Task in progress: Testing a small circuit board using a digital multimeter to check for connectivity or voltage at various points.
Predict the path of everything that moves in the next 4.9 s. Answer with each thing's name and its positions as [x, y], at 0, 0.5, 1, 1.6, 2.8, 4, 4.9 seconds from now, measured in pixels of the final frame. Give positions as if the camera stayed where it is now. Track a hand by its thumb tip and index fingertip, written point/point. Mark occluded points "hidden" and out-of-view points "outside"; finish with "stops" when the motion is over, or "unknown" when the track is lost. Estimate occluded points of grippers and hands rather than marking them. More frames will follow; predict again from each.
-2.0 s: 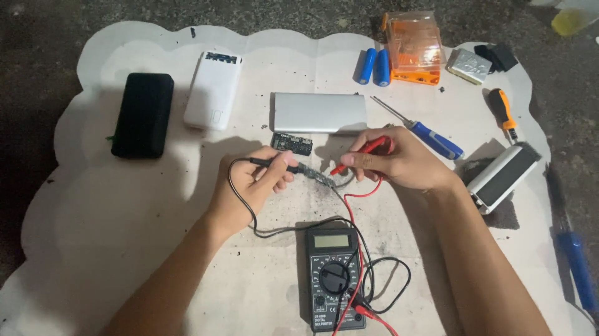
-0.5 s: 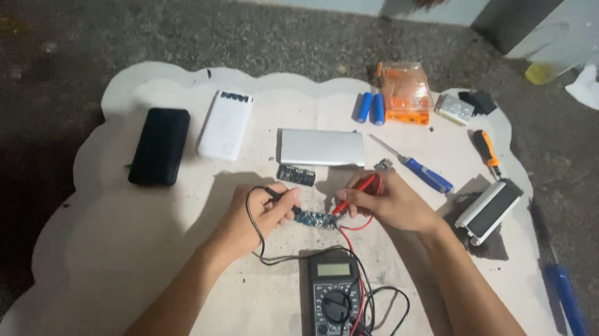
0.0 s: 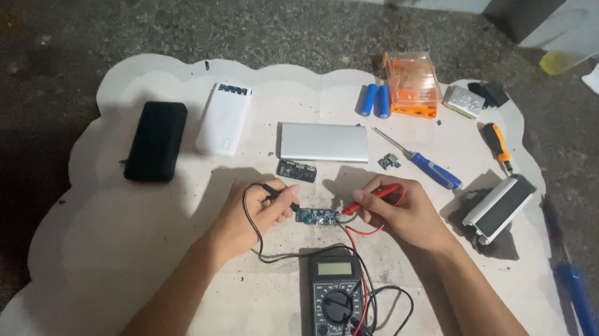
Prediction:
black multimeter probe: [282, 198] [278, 198] [277, 199] [277, 197] [289, 196] [290, 199] [297, 203]
left hand: [295, 190]/[293, 209] [291, 187]/[289, 208] [291, 188]/[286, 209] [289, 187]/[285, 209] [301, 185]/[300, 201] [303, 189]/[303, 207] [312, 192]/[306, 213]
right hand: [354, 199]/[352, 207] [352, 201]/[354, 209] [353, 201]/[356, 210] [352, 203]/[352, 210] [353, 201]/[349, 193] [357, 197]/[355, 203] [348, 205]/[344, 211]

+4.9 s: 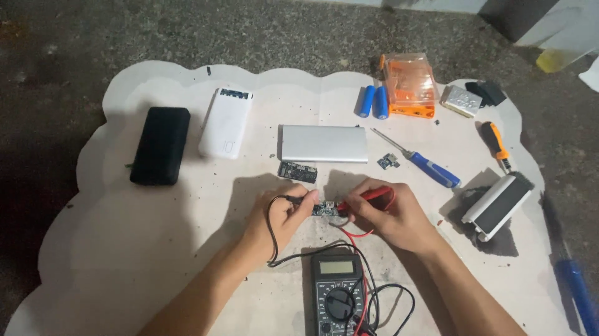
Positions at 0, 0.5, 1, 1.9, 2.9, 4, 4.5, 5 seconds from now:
blue circuit board with USB ports: [324, 210] [326, 207] [326, 205] [327, 207] [330, 203] [330, 194] [328, 202] [328, 204]

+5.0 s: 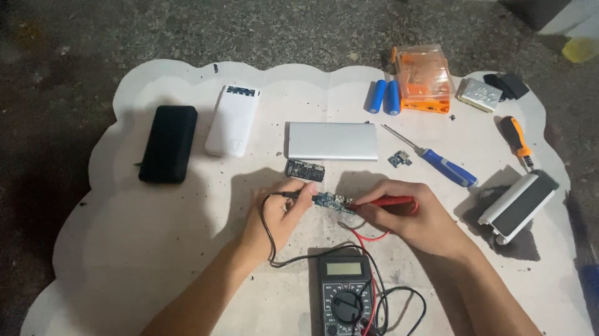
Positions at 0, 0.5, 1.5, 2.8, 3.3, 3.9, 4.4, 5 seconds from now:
red multimeter probe: [382, 203] [383, 201] [379, 198] [381, 194] [381, 194] [383, 193] [384, 190] [388, 188]
blue circuit board with USB ports: [334, 203] [335, 202] [335, 201] [333, 202] [336, 201] [335, 197] [337, 193] [338, 186]
right hand: [362, 211]/[354, 201] [364, 208]/[353, 201] [357, 200]/[353, 202] [363, 196]/[358, 198] [358, 196]/[355, 200] [361, 189]/[359, 194] [360, 188]/[357, 191] [363, 183]/[357, 184]

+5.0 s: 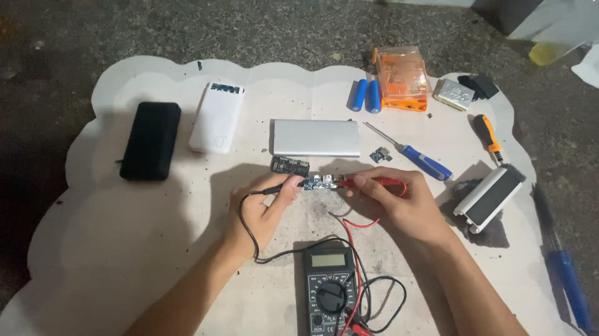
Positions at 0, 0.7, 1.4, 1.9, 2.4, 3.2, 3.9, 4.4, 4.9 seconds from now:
red multimeter probe: [370, 183] [364, 182] [365, 184] [363, 187] [364, 187] [361, 190] [359, 194] stops
blue circuit board with USB ports: [322, 182] [323, 202] [322, 203] [322, 203] [322, 200] [321, 207] stops
left hand: [293, 180]/[299, 186] [294, 184]/[297, 196] [298, 189]/[298, 205] [299, 192]/[299, 206] [293, 184]/[296, 199] [294, 186]/[297, 200] [294, 184]/[298, 196] [298, 189]/[301, 202] [297, 191]/[299, 204]
right hand: [346, 179]/[340, 181] [356, 176]/[353, 185] [351, 176]/[351, 186] [345, 188]/[346, 190] [349, 179]/[351, 190] [351, 183]/[352, 193] [348, 192]/[347, 198] stops

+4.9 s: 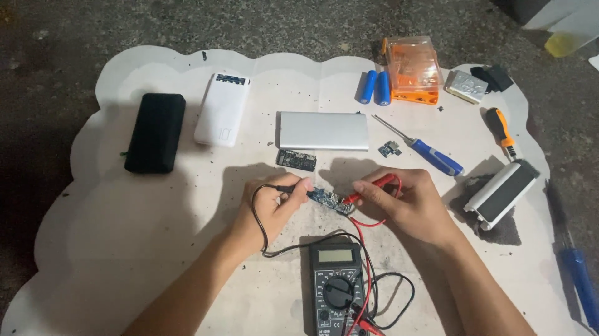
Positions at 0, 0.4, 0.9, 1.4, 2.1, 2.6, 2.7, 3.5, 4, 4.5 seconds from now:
blue circuit board with USB ports: [330, 202] [331, 202] [330, 203] [330, 204] [330, 205] [330, 204] [329, 203] [330, 184] [330, 183] [331, 189]

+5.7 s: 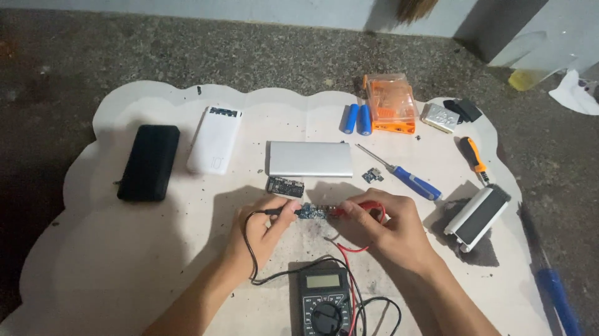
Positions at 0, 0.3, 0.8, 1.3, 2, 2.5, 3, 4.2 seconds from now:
black multimeter probe: [283, 212] [282, 209] [282, 213] [290, 216] [285, 212] [295, 215] stops
left hand: [297, 202]/[297, 214] [294, 200]/[297, 213] [298, 203]/[298, 218] [304, 206]/[298, 218] [298, 203]/[299, 216] [309, 210]/[309, 219] [307, 207]/[309, 216] [308, 208]/[311, 213]

